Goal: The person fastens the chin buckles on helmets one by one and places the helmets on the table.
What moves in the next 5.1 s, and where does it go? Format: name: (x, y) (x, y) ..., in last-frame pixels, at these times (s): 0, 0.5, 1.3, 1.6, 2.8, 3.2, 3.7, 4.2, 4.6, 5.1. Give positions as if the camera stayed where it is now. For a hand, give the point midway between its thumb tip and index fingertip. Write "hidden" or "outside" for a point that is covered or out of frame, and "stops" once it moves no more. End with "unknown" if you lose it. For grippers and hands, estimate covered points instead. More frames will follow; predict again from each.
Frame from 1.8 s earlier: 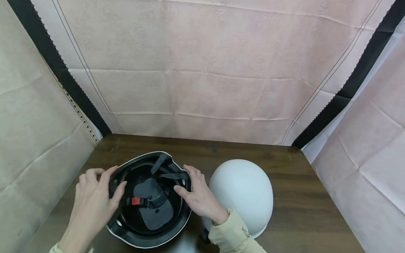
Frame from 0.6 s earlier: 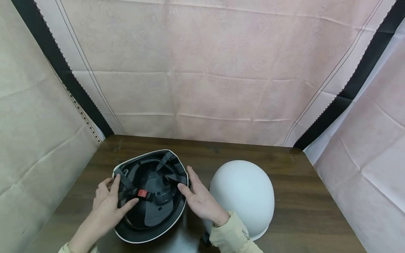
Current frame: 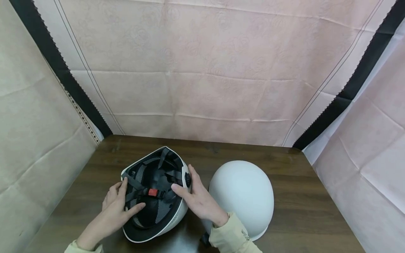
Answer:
white helmet: (156, 195) (156, 195) (158, 197) (157, 198) (156, 202) (159, 201) (159, 201) (160, 199) (162, 198) (164, 197)
left hand: (134, 189) (135, 190) (134, 186) (131, 178) (178, 171) (176, 171) (174, 171) (172, 171) (172, 171) (168, 168)

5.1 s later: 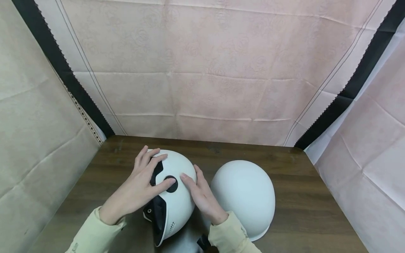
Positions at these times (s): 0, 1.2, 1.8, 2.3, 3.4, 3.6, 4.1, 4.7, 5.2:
white helmet: (166, 196) (158, 199) (158, 199) (163, 196) (162, 194) (162, 194) (161, 195) (161, 195) (158, 196)
left hand: (169, 168) (144, 161) (144, 161) (147, 160) (144, 167) (145, 166) (148, 171) (146, 174) (141, 175)
right hand: (188, 169) (178, 173) (176, 175) (182, 171) (182, 166) (182, 166) (181, 167) (185, 170) (188, 174)

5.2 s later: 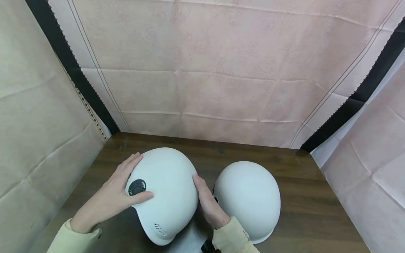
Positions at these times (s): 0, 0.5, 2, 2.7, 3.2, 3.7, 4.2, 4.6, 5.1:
left hand: (147, 173) (156, 169) (148, 173) (145, 175) (143, 178) stops
right hand: (193, 174) (189, 173) (181, 176) (176, 178) (174, 181) (172, 182) stops

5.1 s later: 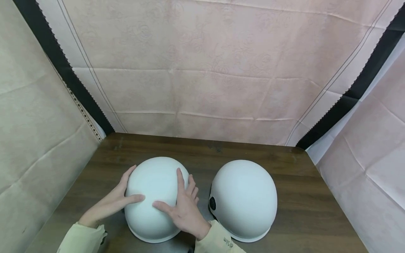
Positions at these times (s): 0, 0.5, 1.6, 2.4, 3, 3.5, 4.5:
left hand: (137, 178) (137, 178) (138, 176) (196, 165) (231, 180) (236, 181) (238, 180)

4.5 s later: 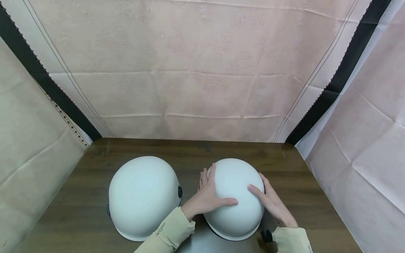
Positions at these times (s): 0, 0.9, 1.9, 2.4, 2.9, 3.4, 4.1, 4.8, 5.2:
left hand: (224, 179) (223, 177) (216, 173) (217, 172) (220, 172) stops
right hand: (253, 178) (255, 175) (257, 170) (256, 170) (255, 171) (255, 171) (255, 169) (254, 169) (248, 171)

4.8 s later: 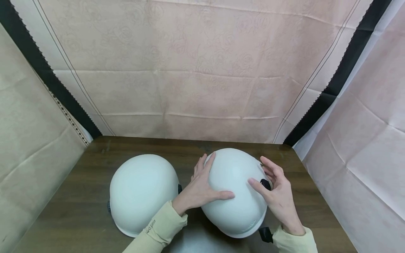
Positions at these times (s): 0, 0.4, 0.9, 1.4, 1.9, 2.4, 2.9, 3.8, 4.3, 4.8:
white helmet: (234, 193) (234, 192) (233, 192) (233, 192) (232, 191) (229, 191) (227, 190) (223, 191) stops
right hand: (254, 168) (249, 170) (249, 170) (249, 170) (247, 168) (242, 168) (248, 168) (246, 167) (234, 176) (229, 178)

